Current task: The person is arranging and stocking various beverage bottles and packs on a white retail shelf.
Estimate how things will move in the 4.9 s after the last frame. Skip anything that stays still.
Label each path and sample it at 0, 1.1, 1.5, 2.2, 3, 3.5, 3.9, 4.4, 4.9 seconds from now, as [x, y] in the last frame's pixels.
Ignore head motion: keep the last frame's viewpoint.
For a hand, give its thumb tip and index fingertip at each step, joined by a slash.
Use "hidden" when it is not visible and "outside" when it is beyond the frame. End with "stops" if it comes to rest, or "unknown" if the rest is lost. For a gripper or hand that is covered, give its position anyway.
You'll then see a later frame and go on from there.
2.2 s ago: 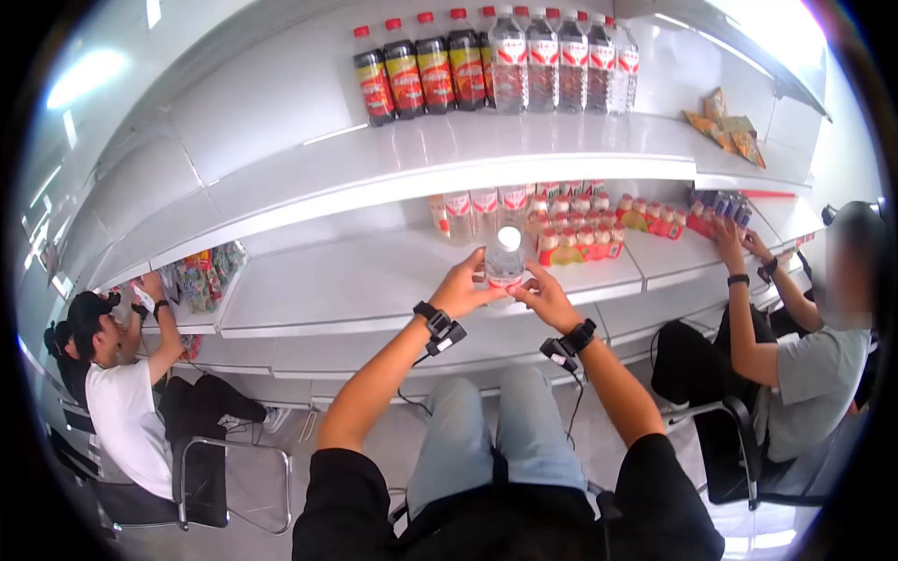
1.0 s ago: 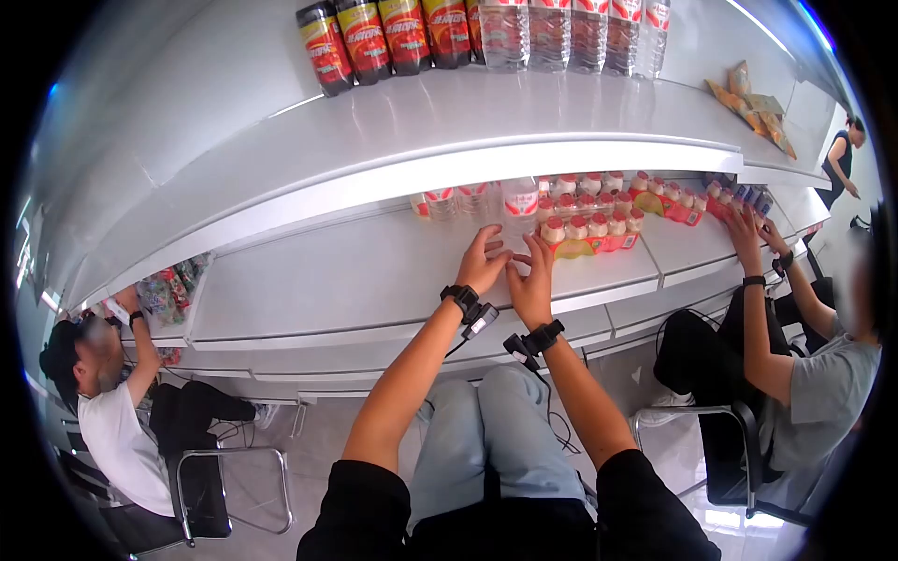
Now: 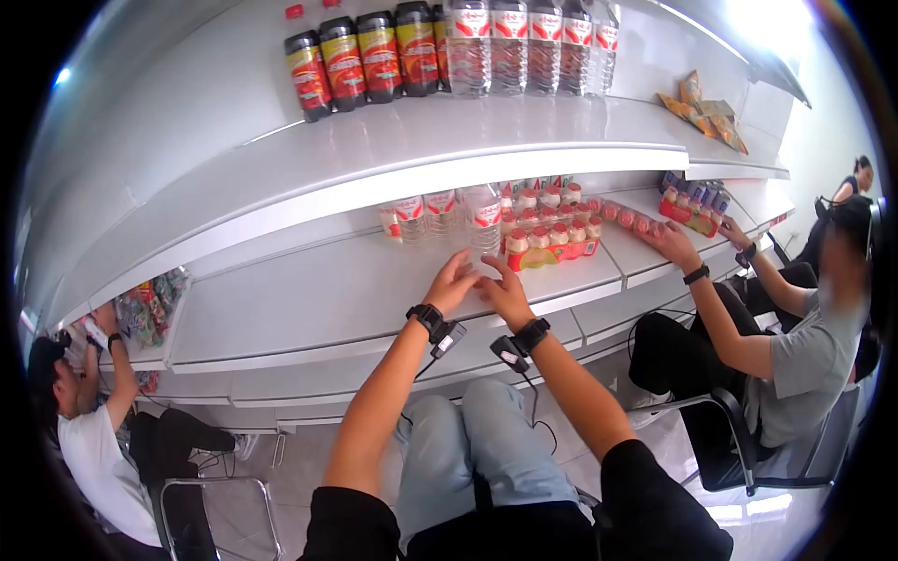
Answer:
clear water bottle with red and white label: [470, 42] [470, 42] [468, 36] [465, 39] [467, 280] [442, 252] [449, 233] stops
left hand: [475, 273]/[469, 251] [472, 52]/[462, 49] [476, 58]/[452, 48] [484, 63]/[448, 56] [475, 363]/[451, 288] [449, 298]/[425, 253] [445, 274]/[425, 246] [456, 260]/[432, 245] [447, 280]/[435, 260]
right hand: [483, 281]/[483, 262] [500, 48]/[491, 52] [494, 51]/[483, 55] [482, 63]/[476, 63] [477, 352]/[499, 274] [443, 292]/[461, 255] [453, 275]/[469, 251] [458, 275]/[465, 251] [473, 278]/[471, 268]

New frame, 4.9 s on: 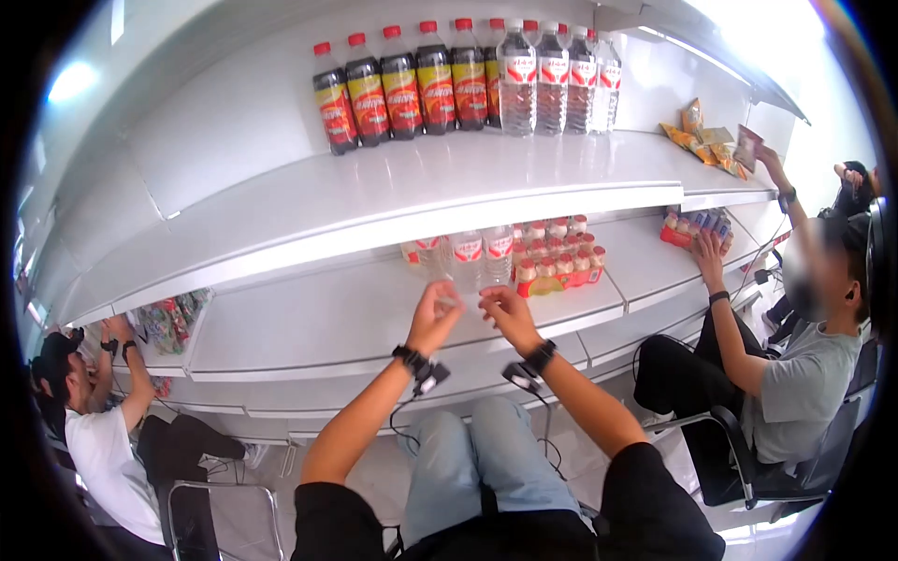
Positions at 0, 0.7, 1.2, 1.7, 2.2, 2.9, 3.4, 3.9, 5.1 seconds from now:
clear water bottle with red and white label: [518, 80] [518, 80] [516, 77] [519, 82] [531, 105] [432, 291] [432, 263] [436, 260] [423, 264]
left hand: [462, 306]/[451, 287] [468, 50]/[466, 53] [519, 100]/[498, 85] [537, 99]/[511, 77] [546, 166]/[519, 92] [441, 325]/[421, 285] [433, 303]/[420, 285] [437, 292]/[423, 278] [435, 282]/[415, 258]
right hand: [485, 303]/[483, 295] [557, 84]/[550, 87] [533, 93]/[536, 91] [535, 98]/[535, 92] [568, 154]/[560, 118] [447, 326]/[452, 296] [450, 309]/[455, 294] [452, 315]/[450, 293] [474, 271]/[505, 238]

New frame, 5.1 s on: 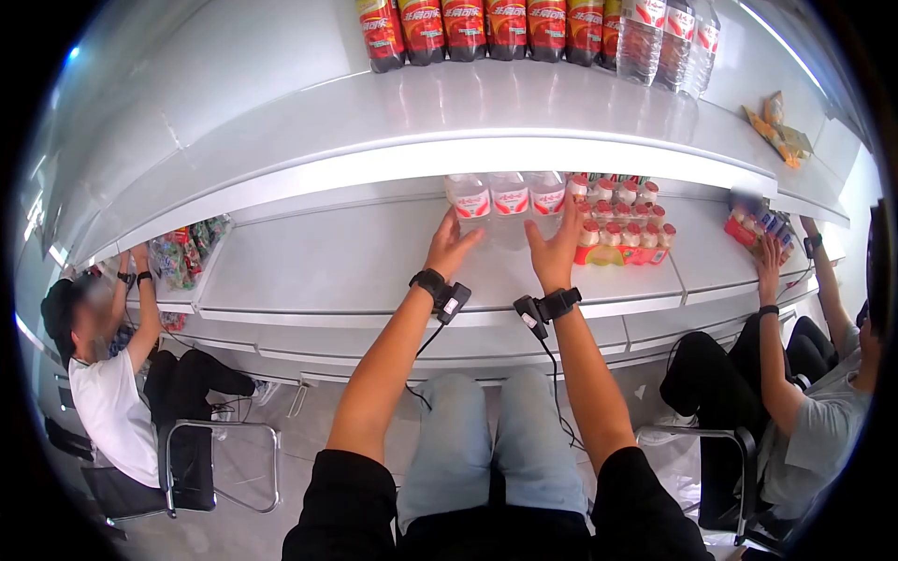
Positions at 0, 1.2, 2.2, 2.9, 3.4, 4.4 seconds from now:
left hand: [481, 232]/[462, 201] [488, 237]/[464, 198] outside [651, 37]/[626, 22] [659, 31]/[619, 6] [690, 55]/[639, 10]
right hand: [530, 227]/[572, 193] [527, 242]/[574, 210] [728, 33]/[714, 22] [680, 31]/[673, 25] [671, 24]/[663, 19] [709, 39]/[695, 30]

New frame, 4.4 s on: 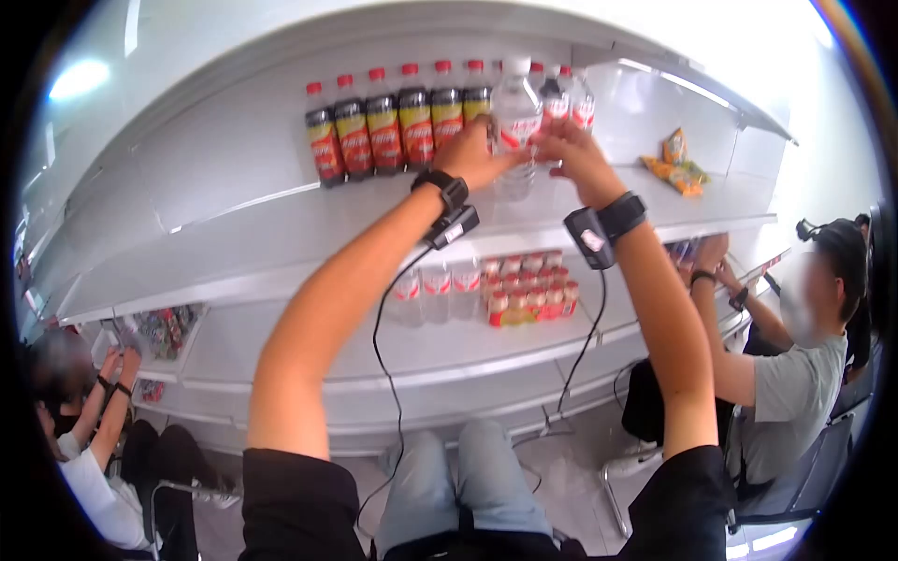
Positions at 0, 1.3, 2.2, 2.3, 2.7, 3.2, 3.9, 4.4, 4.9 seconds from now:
clear water bottle with red and white label: [516, 129] [402, 310] stops
clear water bottle with red and white label: [554, 108] [554, 108] [554, 108] [554, 108] [554, 108] [550, 117] [558, 121] [568, 124] [561, 363]
left hand: [529, 155]/[498, 124] [408, 341]/[393, 313] [411, 343]/[399, 318] [408, 341]/[393, 317] [464, 282]/[471, 265] [530, 110]/[516, 103] [550, 141]/[535, 118] [559, 153]/[541, 120] [518, 385]/[525, 334]
right hand: [542, 137]/[538, 130] [417, 345]/[426, 316] [420, 343]/[426, 318] [425, 340]/[430, 318] [540, 224]/[526, 212] [578, 125]/[576, 122] [555, 134]/[569, 127] [562, 145]/[574, 133] [530, 386]/[548, 340]

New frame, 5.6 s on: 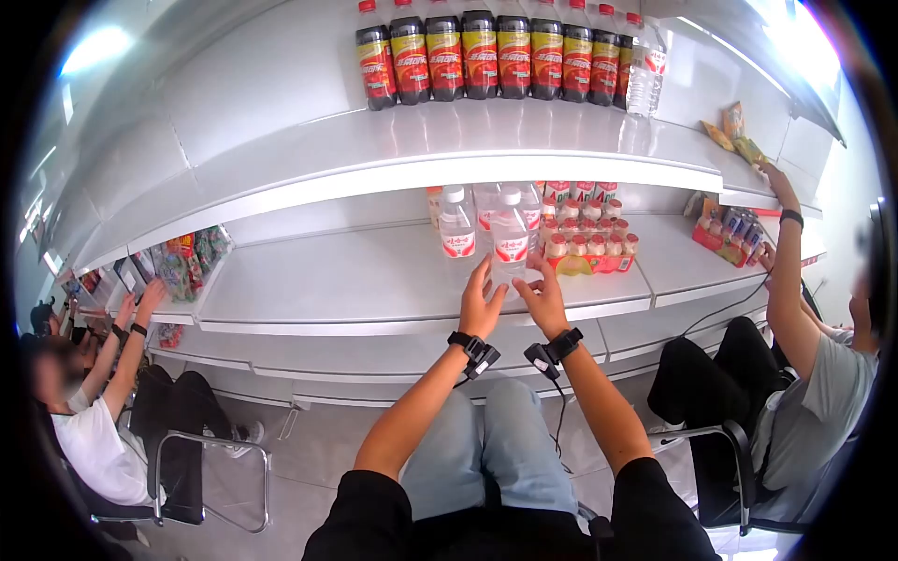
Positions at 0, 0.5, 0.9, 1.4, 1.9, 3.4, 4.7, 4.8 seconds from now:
clear water bottle with red and white label: [511, 241] [512, 242] [497, 238] stops
clear water bottle with red and white label: [647, 70] [647, 70] [647, 70] [647, 70] [647, 70] [704, 157] [515, 238] [515, 238]
left hand: [505, 286]/[490, 257] [468, 280]/[436, 256] [461, 281]/[445, 254] [455, 283]/[432, 253] [661, 51]/[657, 46] [684, 219]/[664, 148] [521, 294]/[519, 274] [520, 294]/[520, 274]
right hand: [514, 284]/[528, 257] [511, 290]/[525, 267] [497, 284]/[516, 262] [535, 284]/[537, 266] [719, 84]/[708, 72] [712, 210]/[716, 179] [527, 277]/[545, 252] [527, 279]/[544, 254]

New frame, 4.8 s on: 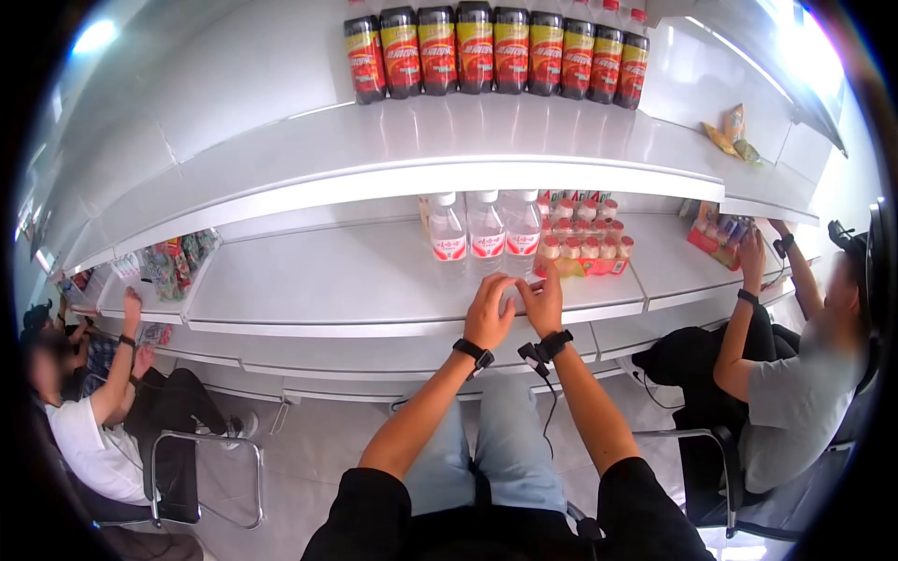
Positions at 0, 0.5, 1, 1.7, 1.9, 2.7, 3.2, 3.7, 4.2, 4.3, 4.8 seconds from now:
cola bottle with red cap and red-yellow label: [365, 53] [365, 53] [365, 53] [366, 50] [367, 49] [365, 46] [367, 47] [366, 47] [362, 38] [356, 46] [369, 293]
left hand: [511, 298]/[511, 278] [521, 330]/[527, 311] [272, 9]/[284, 1] [346, 42]/[333, 45] [366, 43]/[357, 41] [369, 49]/[354, 39] [370, 53]/[357, 41] [373, 51]/[356, 38] [357, 30]/[350, 26] [343, 31]/[350, 31] [363, 333]/[359, 283]
right hand: [518, 282]/[537, 257] [529, 286]/[535, 279] outside [378, 39]/[373, 45] [378, 55]/[376, 51] [366, 42]/[362, 48] [372, 46]/[368, 52] [375, 44]/[370, 50] [383, 21]/[381, 27] [366, 28]/[376, 31] [382, 333]/[381, 275]

